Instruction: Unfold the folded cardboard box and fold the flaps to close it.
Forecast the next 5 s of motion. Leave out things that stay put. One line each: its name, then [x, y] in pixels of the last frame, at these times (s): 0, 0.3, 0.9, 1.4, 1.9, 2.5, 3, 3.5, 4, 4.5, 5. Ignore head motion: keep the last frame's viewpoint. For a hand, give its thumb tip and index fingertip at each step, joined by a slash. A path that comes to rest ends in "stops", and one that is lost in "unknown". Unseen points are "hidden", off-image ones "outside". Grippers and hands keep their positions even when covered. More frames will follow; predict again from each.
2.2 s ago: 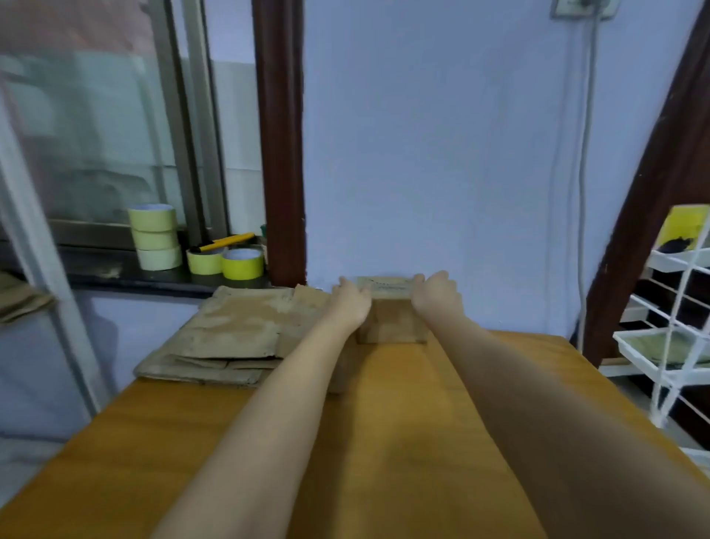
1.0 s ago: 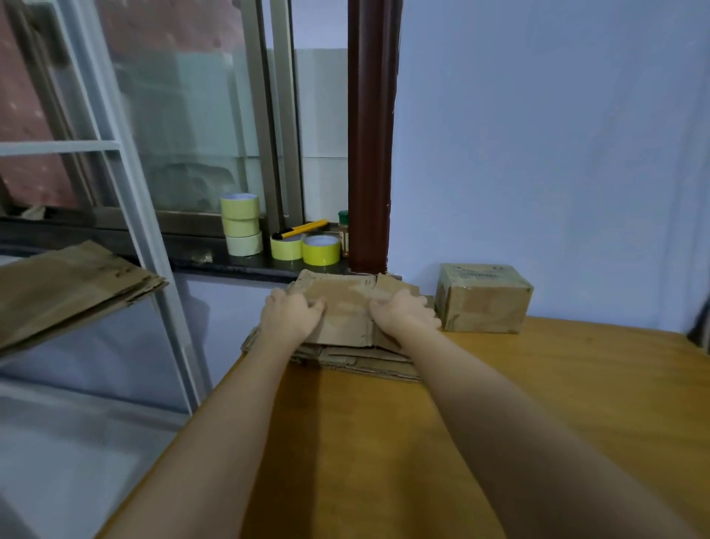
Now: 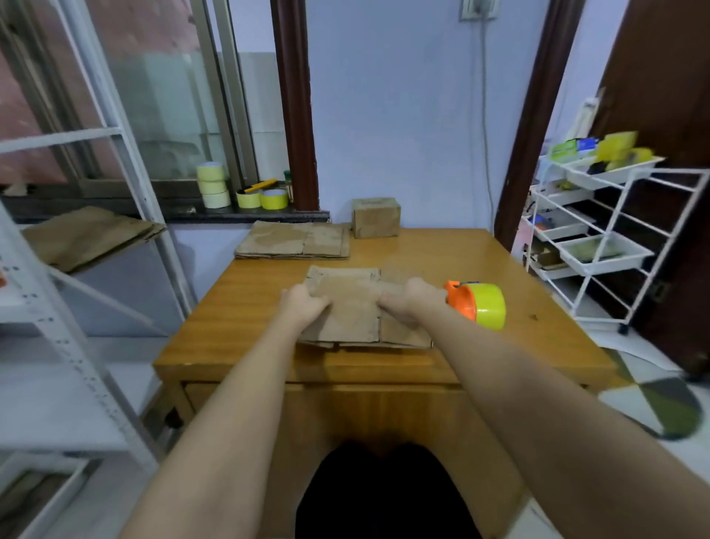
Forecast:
foldable brown cardboard box: [361, 308] [374, 330] [369, 336] [378, 325] [396, 323] [391, 319] [394, 281] [395, 288] stops
left hand: [329, 297]/[315, 299] [345, 325]/[323, 324] [326, 328]/[317, 320] [338, 309]/[337, 312] [362, 306]/[371, 323] [352, 302]/[358, 320] [356, 290]/[342, 272] [354, 317]/[338, 279] [331, 302]/[320, 263] [354, 232]/[339, 213] [358, 255]/[343, 221]
right hand: [379, 297]/[411, 297] [395, 320]/[429, 318] [404, 317]/[422, 331] [418, 298]/[428, 308] [441, 293]/[441, 314] [436, 295]/[434, 310] [436, 286]/[427, 284] [434, 310]/[436, 283] [444, 274]/[446, 262] [445, 237]/[443, 233] [443, 265]/[444, 240]

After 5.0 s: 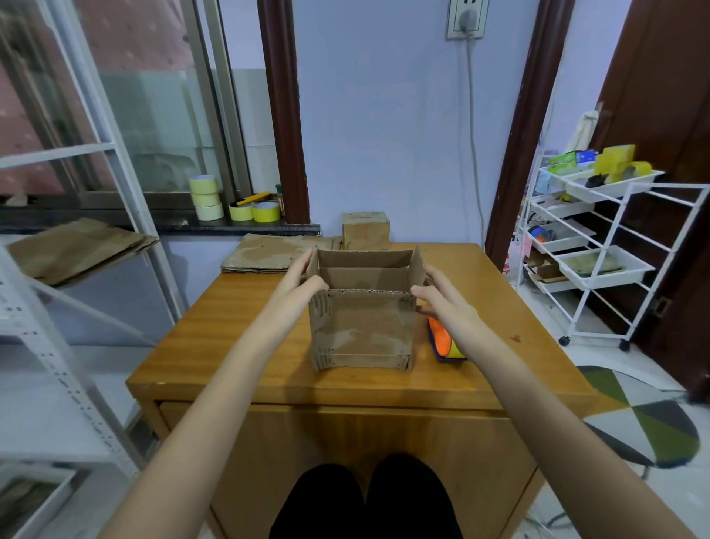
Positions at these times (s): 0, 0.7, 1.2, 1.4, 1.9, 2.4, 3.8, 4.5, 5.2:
left hand: [327, 276]/[315, 241] [332, 303]/[311, 256] [338, 301]/[310, 253] [338, 291]/[305, 241] [348, 293]/[338, 248] [358, 286]/[336, 236] [298, 298]/[325, 277] [315, 281]/[320, 268] [310, 287]/[290, 252]
right hand: [413, 287]/[415, 262] [393, 320]/[407, 267] [393, 319]/[405, 265] [395, 307]/[407, 262] [393, 307]/[408, 262] [396, 312]/[397, 268] [389, 321]/[387, 279] [397, 288]/[384, 288] [397, 287]/[407, 254]

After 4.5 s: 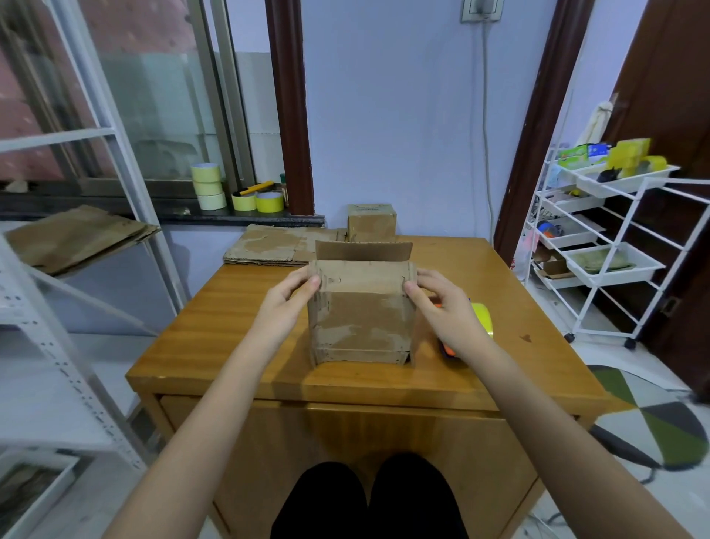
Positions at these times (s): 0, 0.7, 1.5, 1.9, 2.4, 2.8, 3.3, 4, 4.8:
foldable brown cardboard box: [362, 306] [361, 307] [363, 307] [363, 309] [361, 310] [353, 288] [361, 316] [362, 299] [360, 319]
left hand: [321, 276]/[326, 262] [316, 282]/[295, 245] [321, 274]/[335, 260] [328, 264]/[329, 263] [322, 274]/[317, 284] [314, 295]/[303, 263] [322, 340]/[310, 300] [323, 343]/[311, 324] [291, 345]/[303, 347]
right hand: [406, 285]/[392, 284] [406, 284]/[417, 249] [407, 276]/[392, 271] [394, 265]/[399, 269] [403, 269]/[395, 280] [398, 292]/[400, 270] [398, 313]/[402, 311] [400, 320]/[406, 311] [414, 345]/[409, 330]

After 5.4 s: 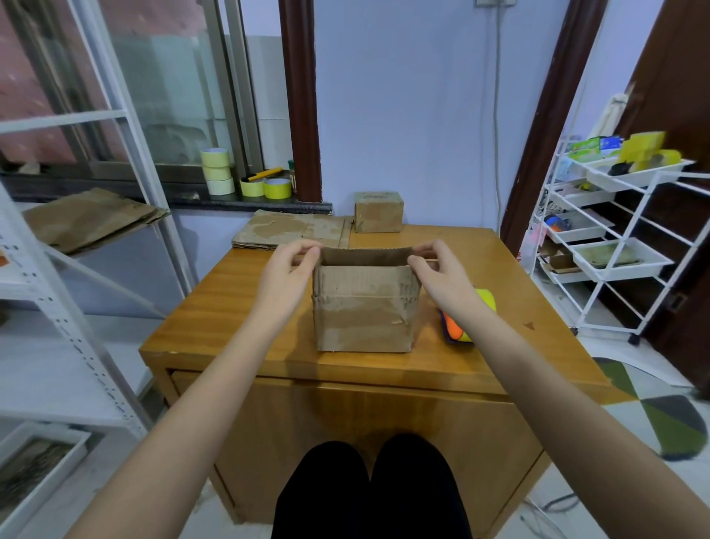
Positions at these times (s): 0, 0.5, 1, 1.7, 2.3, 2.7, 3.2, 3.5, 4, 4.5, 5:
left hand: [314, 246]/[323, 243] [324, 267]/[330, 245] [332, 288]/[322, 242] [330, 286]/[337, 253] [343, 288]/[342, 234] [329, 278]/[344, 275] [329, 291]/[342, 292] [325, 286]/[337, 301] [324, 286]/[314, 254] [324, 284]/[322, 244] [318, 286]/[337, 275]
right hand: [412, 254]/[410, 250] [407, 271]/[402, 252] [396, 300]/[401, 249] [396, 293]/[403, 248] [398, 297]/[395, 275] [396, 302]/[393, 277] [402, 297]/[388, 279] [403, 290]/[389, 276] [401, 293]/[404, 275] [399, 292]/[398, 255] [404, 289]/[399, 272]

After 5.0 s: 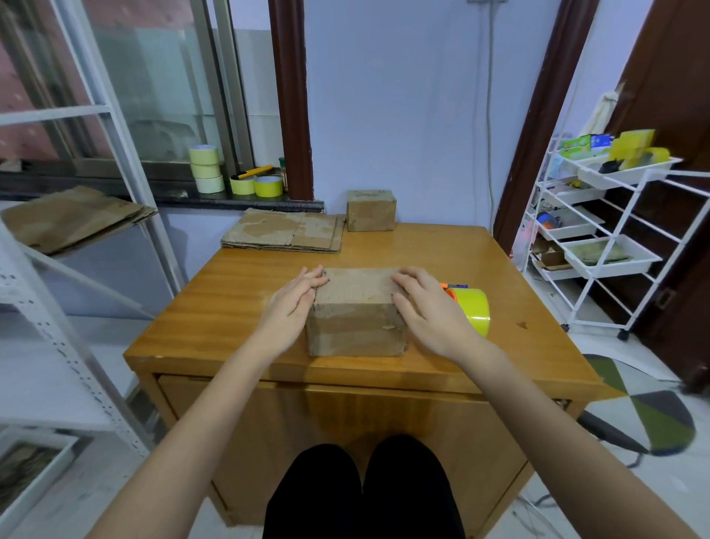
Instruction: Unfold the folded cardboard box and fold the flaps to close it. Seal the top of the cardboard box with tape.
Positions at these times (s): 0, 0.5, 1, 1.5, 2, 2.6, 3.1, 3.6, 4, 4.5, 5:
foldable brown cardboard box: [357, 311] [366, 310] [375, 308] [375, 308] [381, 312] stops
blue and orange tape dispenser with yellow tape: [467, 310] [467, 310] [461, 313] [467, 259] [384, 195] [372, 211] [370, 215] [389, 206] [399, 216] [394, 225] [393, 226]
left hand: [309, 287]/[329, 275] [326, 286]/[340, 275] [338, 281]/[348, 269] [344, 285]/[363, 281] [351, 267]/[359, 265] [367, 252]/[355, 217] [360, 252]/[350, 226] [344, 245]/[349, 226] [336, 235]/[364, 260] [344, 244]/[352, 255] [343, 250]/[349, 250]
right hand: [396, 290]/[392, 272] [489, 341]/[507, 308] [456, 346]/[460, 330] [463, 272]/[469, 278] [406, 180]/[404, 202] [410, 179]/[402, 188] [356, 243]/[352, 183] [359, 237]/[380, 182] [388, 215]/[430, 195] [385, 221]/[424, 209] [380, 222]/[421, 208]

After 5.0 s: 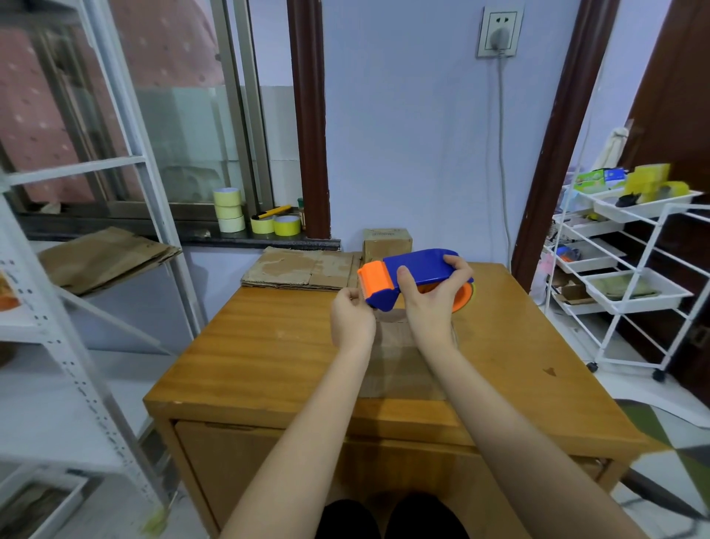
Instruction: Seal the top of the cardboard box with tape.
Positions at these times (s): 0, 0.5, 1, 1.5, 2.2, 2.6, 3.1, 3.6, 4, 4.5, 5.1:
blue and orange tape dispenser with yellow tape: [416, 279] [418, 279] [425, 286] [436, 291] [436, 287] [433, 292] [431, 293] stops
left hand: [362, 294]/[368, 294] [362, 298]/[364, 307] [366, 292]/[372, 306] [368, 287]/[374, 306] [368, 275]/[368, 298] [363, 289]/[359, 311] [341, 290]/[341, 310] [358, 294]/[346, 310] [365, 306]/[362, 329] [360, 334]/[360, 344] [368, 317]/[386, 326]
right hand: [400, 269]/[441, 255] [393, 275]/[435, 247] [405, 275]/[444, 257] [420, 280]/[455, 261] [415, 274]/[459, 258] [406, 284]/[450, 259] [400, 285]/[445, 258] [394, 290]/[433, 264] [391, 289]/[428, 265] [396, 288]/[430, 267] [398, 289]/[431, 269]

